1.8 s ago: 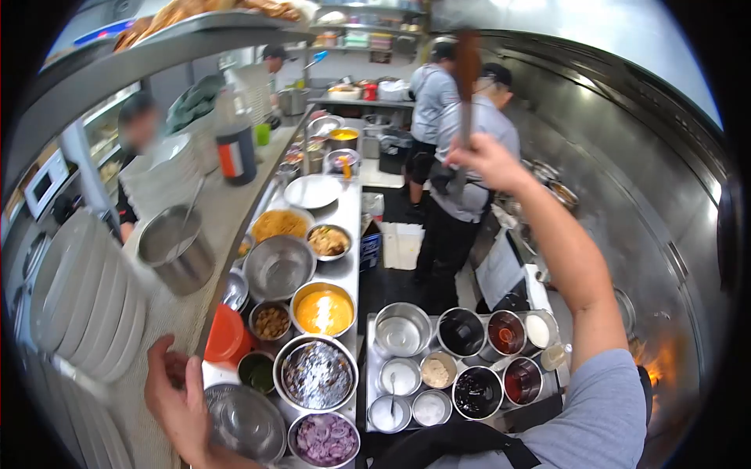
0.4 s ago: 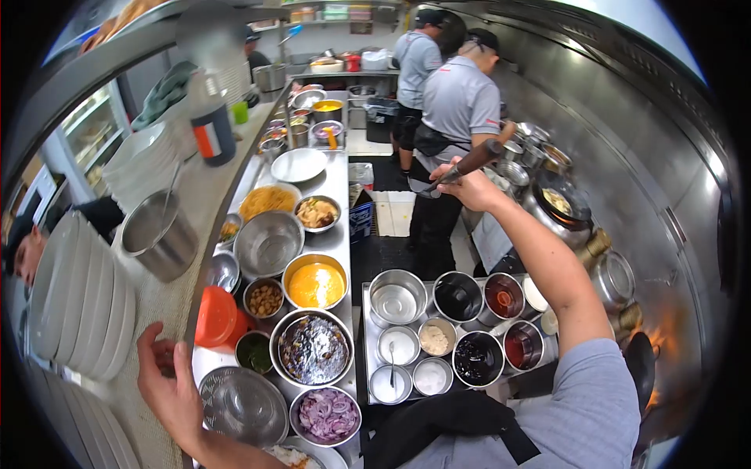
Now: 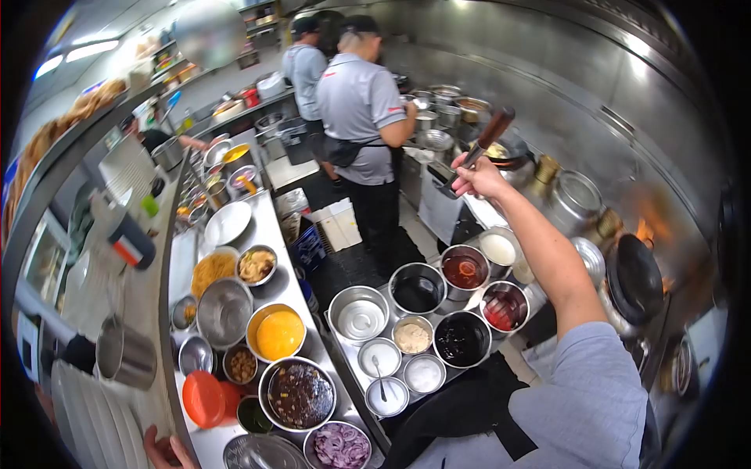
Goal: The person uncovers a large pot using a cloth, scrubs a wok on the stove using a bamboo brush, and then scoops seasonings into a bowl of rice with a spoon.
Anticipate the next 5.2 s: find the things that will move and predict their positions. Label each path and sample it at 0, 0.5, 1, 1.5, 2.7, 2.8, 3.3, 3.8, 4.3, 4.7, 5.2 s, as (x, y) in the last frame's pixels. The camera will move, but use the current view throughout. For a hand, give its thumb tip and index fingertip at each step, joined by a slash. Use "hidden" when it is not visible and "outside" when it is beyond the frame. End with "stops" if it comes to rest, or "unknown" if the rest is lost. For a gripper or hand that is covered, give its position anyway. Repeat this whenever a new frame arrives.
wok spatula with wooden handle: (472, 157) (550, 214) (590, 252) (548, 263) (543, 279) stops
long metal spoon: (380, 381) (380, 381) (380, 381) (380, 381) (380, 381) (380, 381) (380, 381) (380, 381) (375, 374) (389, 324) (406, 375)
white cloth: hidden (613, 367) (613, 367) (613, 367) (568, 360) (570, 361) (580, 309) stops

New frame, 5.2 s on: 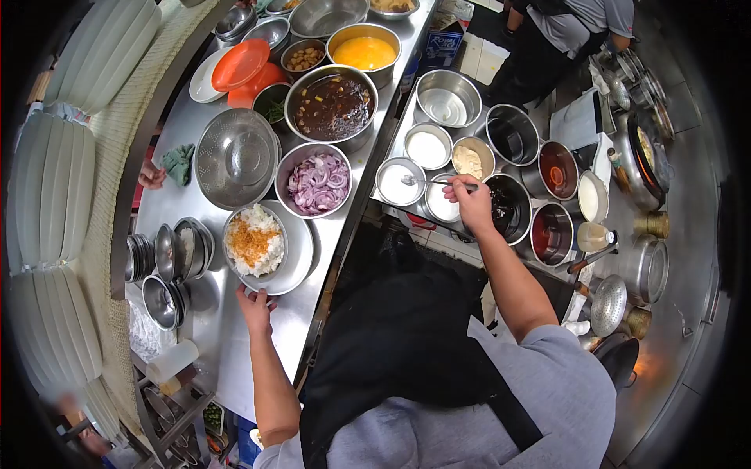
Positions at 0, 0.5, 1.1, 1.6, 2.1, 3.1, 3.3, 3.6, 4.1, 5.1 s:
long metal spoon: (437, 182) (428, 185) (433, 188) (435, 190) (429, 186) (373, 214) (322, 229) (299, 240) (450, 145) (438, 149)
left hand: (263, 289)/(247, 282) (263, 290)/(247, 282) (263, 289)/(248, 281) (262, 289)/(248, 281) (263, 289)/(248, 282) (268, 292)/(249, 278) (272, 306)/(252, 291) (260, 315)/(239, 302) (113, 429)/(102, 426) (110, 395)/(104, 402)
right hand: (455, 180)/(449, 182) (445, 183)/(438, 185) (452, 189)/(445, 190) (454, 191)/(447, 191) (445, 186)/(439, 188) (399, 213)/(389, 215) (337, 228)/(330, 231) (309, 244)/(303, 245) (472, 151)/(469, 150) (447, 148)/(445, 148)

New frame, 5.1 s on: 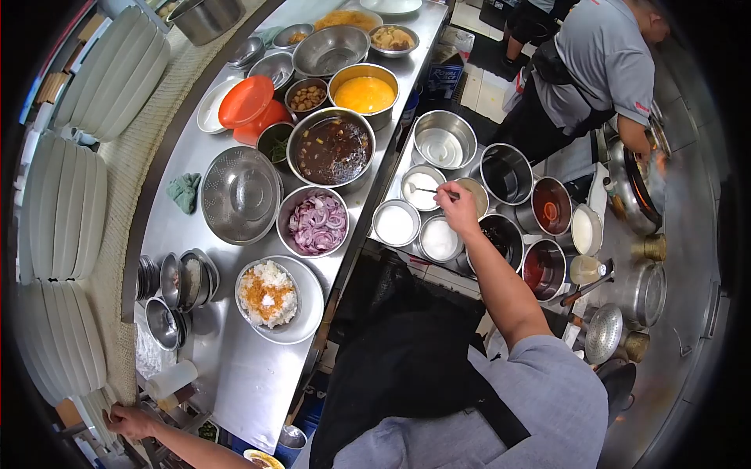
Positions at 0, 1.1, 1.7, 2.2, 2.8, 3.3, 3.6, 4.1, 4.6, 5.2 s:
long metal spoon: (433, 191) (449, 209) (287, 286) (300, 285) (293, 282) (466, 210) (483, 210) (487, 201) (485, 198) (504, 203)
right hand: (441, 191)/(439, 191) (469, 213)/(466, 213) (309, 270)/(306, 272) (322, 269)/(319, 271) (317, 266)/(314, 267) (472, 212)/(463, 205) (492, 213)/(487, 210) (503, 198)/(498, 200) (495, 194)/(491, 196) (519, 203)/(513, 202)

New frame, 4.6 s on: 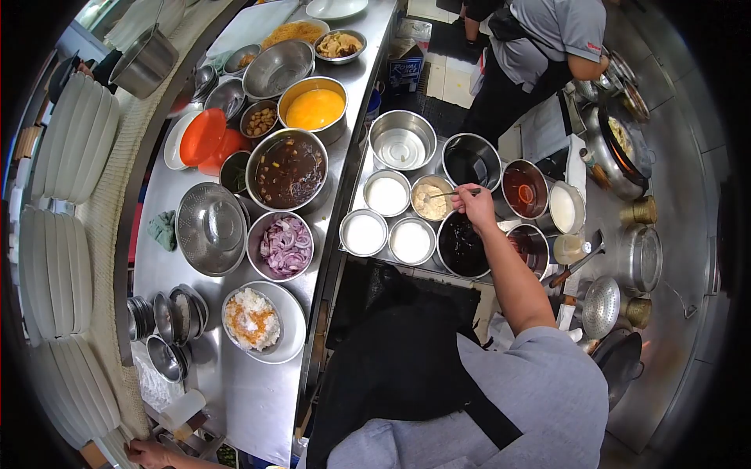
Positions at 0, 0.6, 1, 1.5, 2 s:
long metal spoon: (451, 193) (469, 197) (398, 232) (250, 305) (407, 203)
right hand: (461, 188)/(456, 190) (486, 194)/(479, 194) (427, 221)/(420, 222) (259, 293)/(258, 294) (440, 203)/(430, 199)

